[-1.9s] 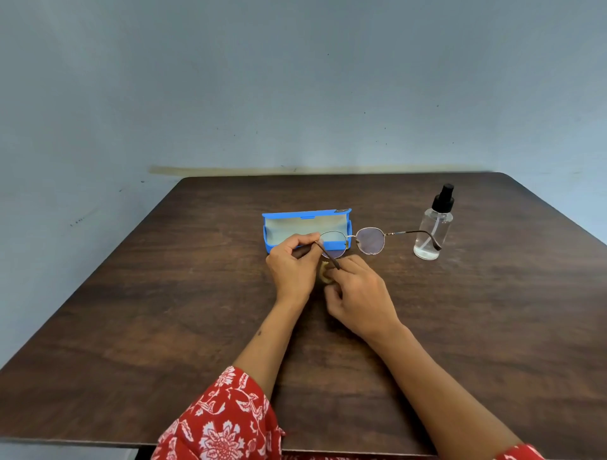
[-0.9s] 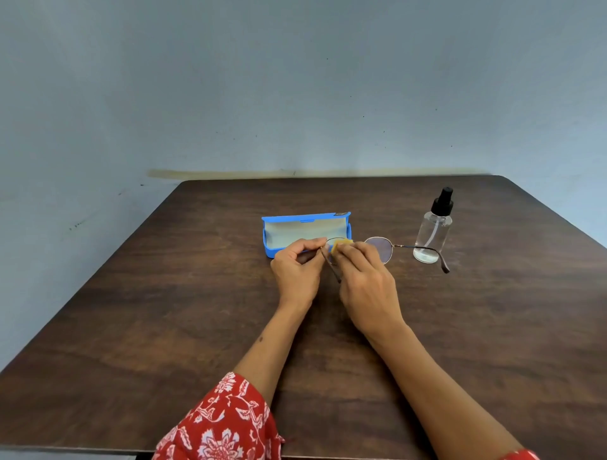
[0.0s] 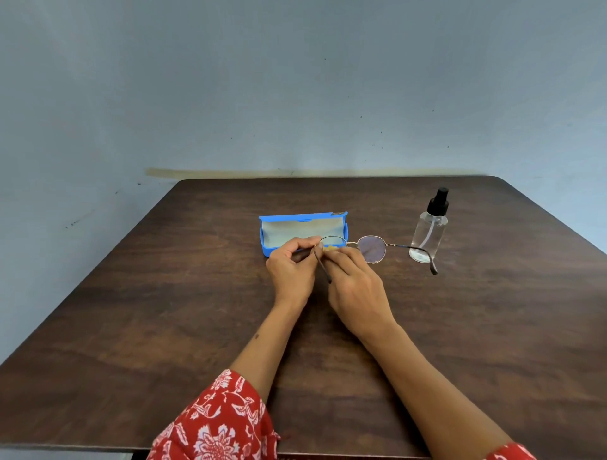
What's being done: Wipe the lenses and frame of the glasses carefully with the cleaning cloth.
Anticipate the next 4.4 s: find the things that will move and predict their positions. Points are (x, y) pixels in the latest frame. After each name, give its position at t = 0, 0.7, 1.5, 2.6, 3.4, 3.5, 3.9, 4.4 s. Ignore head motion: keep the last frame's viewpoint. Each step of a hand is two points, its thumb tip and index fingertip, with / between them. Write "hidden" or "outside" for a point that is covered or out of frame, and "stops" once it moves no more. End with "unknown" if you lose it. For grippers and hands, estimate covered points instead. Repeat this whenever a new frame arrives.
yellow cleaning cloth: (329, 249) (335, 242) (336, 238) (328, 247) (331, 246) (335, 237) stops
right hand: (337, 264)/(326, 254) (341, 257)/(338, 244) (339, 256)/(339, 241) (336, 260)/(328, 251) (337, 263)/(329, 252) (339, 255)/(339, 241) (336, 257)/(336, 244) (341, 255)/(340, 242)

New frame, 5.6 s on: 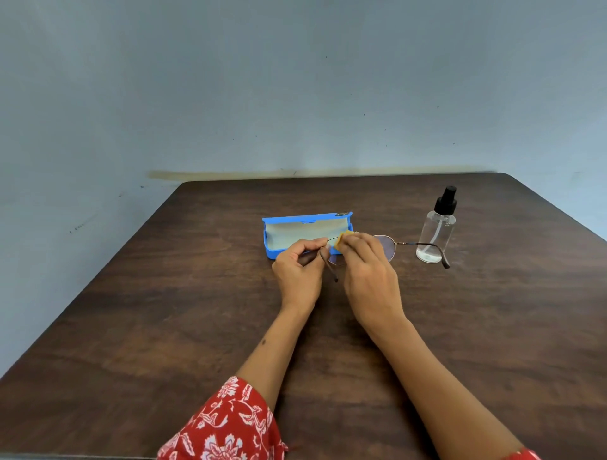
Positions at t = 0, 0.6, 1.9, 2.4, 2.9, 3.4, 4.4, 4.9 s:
yellow cleaning cloth: (341, 238) (342, 240) (336, 243) (334, 248) (332, 249) (336, 249) (342, 239) (342, 237)
right hand: (347, 255)/(344, 243) (346, 258)/(341, 246) (344, 261)/(338, 247) (340, 266)/(332, 253) (339, 268)/(331, 255) (341, 262)/(334, 252) (348, 252)/(346, 243) (347, 253)/(347, 240)

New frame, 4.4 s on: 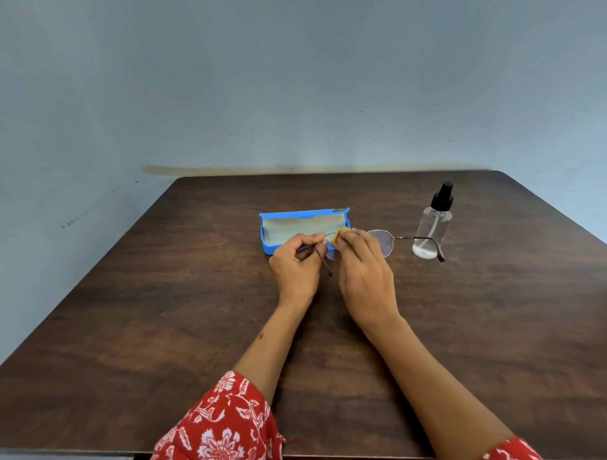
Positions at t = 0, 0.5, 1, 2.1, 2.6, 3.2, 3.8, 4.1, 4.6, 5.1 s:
metal-framed glasses: (359, 240) (359, 242) (359, 242) (354, 242) (354, 241) (353, 240) (340, 232) stops
yellow cleaning cloth: (340, 234) (340, 232) (335, 236) (330, 248) (329, 244) (327, 250) (353, 251) (378, 241) (360, 234) (359, 238)
left hand: (325, 243)/(322, 235) (325, 244)/(323, 237) (325, 244)/(322, 237) (322, 243)/(320, 238) (321, 243)/(319, 239) (321, 243)/(318, 237) (307, 238)/(303, 234) stops
right hand: (345, 247)/(343, 238) (344, 248)/(344, 235) (341, 249)/(339, 237) (337, 263)/(326, 253) (336, 259)/(329, 247) (336, 263)/(328, 252) (353, 257)/(350, 239) (375, 242)/(379, 229) (365, 256)/(360, 235) (368, 258)/(357, 241)

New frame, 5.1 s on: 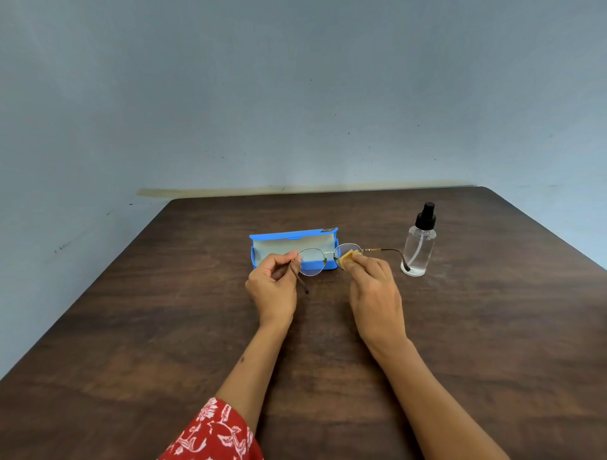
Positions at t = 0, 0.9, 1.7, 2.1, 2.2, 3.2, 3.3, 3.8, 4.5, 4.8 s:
right hand: (356, 278)/(346, 261) (359, 282)/(352, 259) (354, 281)/(347, 260) (360, 283)/(354, 261) (360, 284)/(355, 260) (363, 283)/(358, 260) (355, 286)/(350, 261) (353, 285)/(348, 257) (355, 288)/(351, 260) (351, 291)/(347, 263)

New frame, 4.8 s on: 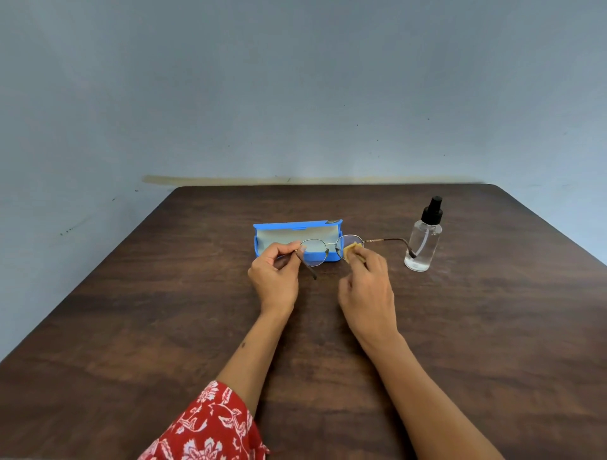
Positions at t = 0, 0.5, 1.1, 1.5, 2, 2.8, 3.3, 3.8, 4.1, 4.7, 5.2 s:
right hand: (353, 284)/(350, 255) (359, 279)/(359, 253) (356, 283)/(352, 256) (358, 281)/(357, 254) (356, 287)/(350, 256) (360, 283)/(358, 256) (357, 279)/(348, 252) (365, 273)/(362, 248) (365, 279)/(360, 255) (355, 282)/(347, 256) (361, 274)/(358, 254)

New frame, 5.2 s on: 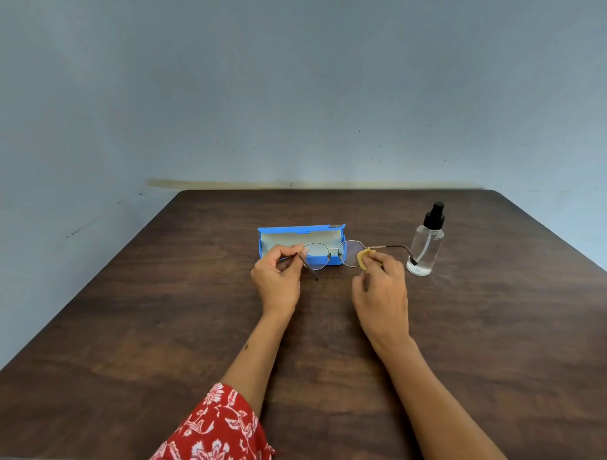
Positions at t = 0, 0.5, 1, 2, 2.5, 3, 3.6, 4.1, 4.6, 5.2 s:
metal-framed glasses: (335, 250) (336, 251) (334, 250) (343, 263) (358, 267) (362, 239) (360, 234) (358, 230) (359, 240) (358, 236)
yellow cleaning cloth: (363, 258) (354, 259) (354, 259) (377, 251) (381, 262) (413, 259) (346, 238) (350, 233) (338, 237) (348, 229)
left hand: (304, 252)/(302, 249) (305, 252)/(302, 249) (304, 251)/(302, 249) (311, 255)/(308, 252) (321, 266)/(330, 268) (325, 235)/(332, 240) (323, 239)/(330, 244) (323, 237)/(330, 244) (322, 242)/(331, 246) (318, 242)/(326, 247)
right hand: (364, 277)/(361, 257) (356, 284)/(352, 260) (358, 282)/(354, 259) (379, 254)/(373, 249) (396, 249)/(383, 254) (409, 261)/(420, 247) (348, 247)/(342, 241) (354, 246)/(349, 237) (342, 249)/(334, 240) (348, 250)/(346, 233)

